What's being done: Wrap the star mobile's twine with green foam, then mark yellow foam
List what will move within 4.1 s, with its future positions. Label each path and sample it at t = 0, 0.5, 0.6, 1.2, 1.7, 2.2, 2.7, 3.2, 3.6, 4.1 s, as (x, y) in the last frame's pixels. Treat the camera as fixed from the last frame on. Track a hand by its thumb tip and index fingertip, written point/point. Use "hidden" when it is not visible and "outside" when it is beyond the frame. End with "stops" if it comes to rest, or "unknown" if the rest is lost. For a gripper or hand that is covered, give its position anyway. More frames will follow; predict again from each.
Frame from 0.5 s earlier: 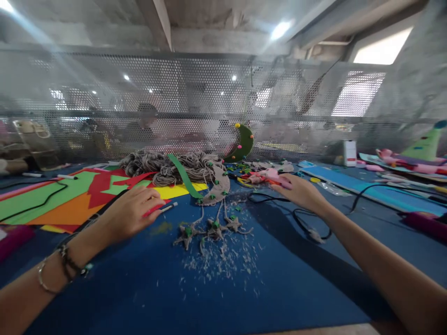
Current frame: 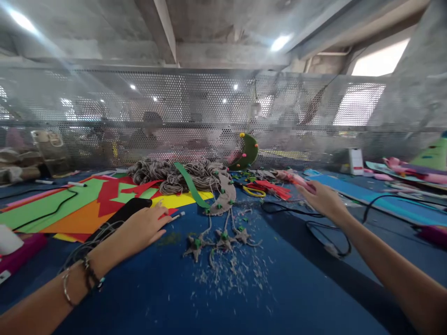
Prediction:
pink hot glue gun: (298, 181) (270, 203) (270, 203) (263, 202) stops
gel pen with clear cap: (173, 218) (173, 218) (173, 218) (173, 218) (173, 218) (174, 225) (173, 224) (166, 225) (164, 228) (161, 233)
green foam strip: (191, 186) (191, 186) (191, 186) (191, 186) (191, 186) (191, 186) (191, 186) (191, 186) (191, 186) (186, 178)
left hand: (164, 228)/(172, 221) (161, 227)/(173, 219) (161, 226)/(171, 220) (156, 232)/(167, 224) (153, 230)/(162, 228) (163, 236)/(168, 232) (169, 232)/(169, 233) (163, 230)/(166, 225) (170, 224)/(167, 224) (191, 194)/(194, 189)
right hand: (296, 189)/(301, 191) (274, 208)/(273, 204) (272, 208)/(271, 204) (270, 213)/(267, 205) stops

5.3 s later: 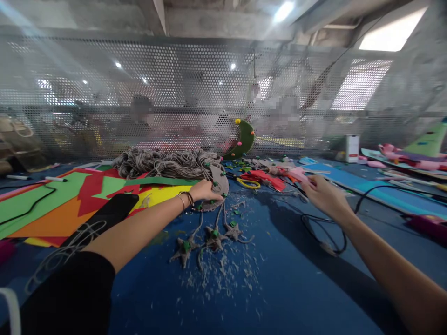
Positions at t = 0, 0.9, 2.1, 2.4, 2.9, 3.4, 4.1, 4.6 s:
pink hot glue gun: (296, 174) (293, 177) (269, 194) stops
twine moon and star mobile: (219, 186) (210, 154) (211, 154) (225, 160) (218, 176) (224, 163) (247, 137) (219, 196)
left hand: (221, 194)/(213, 193) (198, 152)/(202, 148) (191, 164)/(186, 166) (202, 173)/(199, 175) (176, 146)/(194, 163) (131, 132)/(130, 129) (122, 133)/(132, 131) (142, 159)/(152, 158)
right hand: (301, 181)/(304, 181) (297, 184)/(300, 182) (275, 188)/(276, 186) (230, 179)/(227, 178) (229, 172)/(230, 178) (236, 155)/(242, 161) (265, 115)/(272, 126) (226, 185)/(231, 189)

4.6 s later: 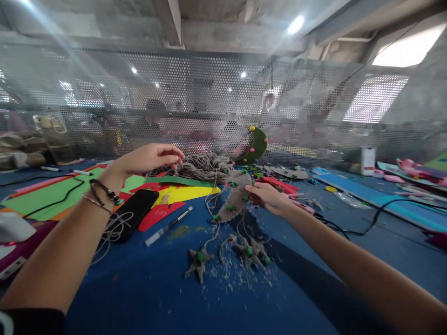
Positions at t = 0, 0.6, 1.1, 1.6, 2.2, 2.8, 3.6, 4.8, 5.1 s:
green foam strip: (178, 181) (187, 185) (206, 174) (231, 269) (215, 308) (217, 308) (192, 305) (186, 309) (206, 305)
left hand: (179, 159)/(185, 159) (168, 182)/(168, 178) (202, 171)/(201, 173) (207, 279)/(208, 273) (176, 313)/(176, 320) (185, 314)/(179, 322) (172, 307)/(165, 324) (152, 306)/(148, 312) (148, 318)/(181, 300)
right hand: (245, 188)/(250, 193) (239, 177)/(240, 178) (210, 190)/(216, 169) (251, 274)/(251, 276) (256, 312)/(256, 321) (232, 321)/(230, 317) (199, 300)/(206, 310) (205, 296)/(214, 302) (226, 300)/(231, 307)

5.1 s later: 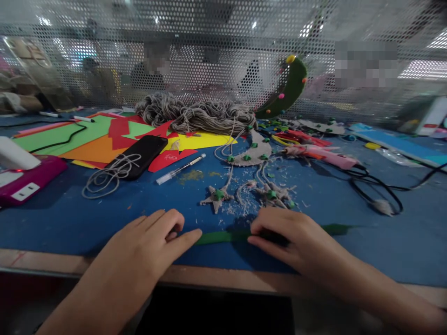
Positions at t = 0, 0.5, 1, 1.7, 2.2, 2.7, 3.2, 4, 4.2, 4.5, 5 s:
green foam strip: (227, 236) (261, 236) (271, 236) (276, 235) (242, 238) (244, 235) (247, 237) (251, 239) (251, 238) (279, 239) (267, 239)
left hand: (168, 240)/(201, 230) (242, 241)/(239, 247) (239, 230)/(235, 241) (236, 231)/(231, 242) (306, 279)/(305, 242) (324, 312)/(309, 239) outside/(306, 240) outside/(311, 244) outside/(310, 243) outside/(272, 242) (180, 307)/(196, 245)
right hand: (251, 234)/(256, 240) (276, 237)/(276, 246) (301, 231)/(305, 239) (321, 225)/(330, 235) (320, 226)/(330, 234) (340, 227)/(351, 235) (343, 227)/(356, 235) (336, 286)/(317, 234) (322, 299)/(312, 239) (354, 284)/(349, 234) (361, 264)/(343, 230)

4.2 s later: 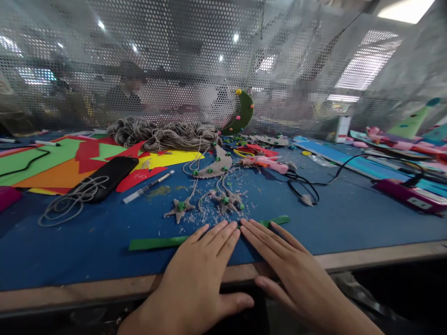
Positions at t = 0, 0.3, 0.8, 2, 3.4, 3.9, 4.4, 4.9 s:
green foam strip: (201, 236) (222, 233) (213, 235) (190, 202) (193, 192) (187, 187) (186, 178) (185, 185)
left hand: (254, 305)/(241, 232) (219, 314)/(215, 236) (136, 311)/(151, 250) (192, 219)/(184, 207) (192, 197)/(188, 196) (183, 191)/(179, 194) (176, 178)/(171, 191) (182, 187)/(177, 194)
right hand: (253, 275)/(241, 228) (276, 259)/(265, 220) (278, 242)/(269, 219) (196, 209)/(200, 213) (198, 195)/(199, 208) (193, 189)/(195, 192) (217, 174)/(219, 179) (189, 189)/(191, 192)

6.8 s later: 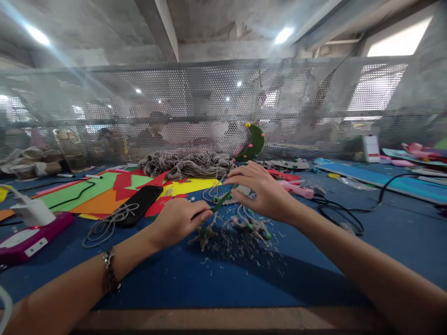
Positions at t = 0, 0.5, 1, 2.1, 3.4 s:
green foam strip: (217, 207) (218, 210) (220, 194) (208, 185) (207, 184)
left hand: (211, 213)/(207, 217) (210, 212)/(206, 219) (197, 200)/(194, 206) (179, 186)/(176, 191) (190, 188)/(183, 192)
right hand: (232, 194)/(224, 191) (232, 206)/(233, 212) (258, 179)/(262, 184) (243, 180)/(252, 190) (258, 174)/(258, 181)

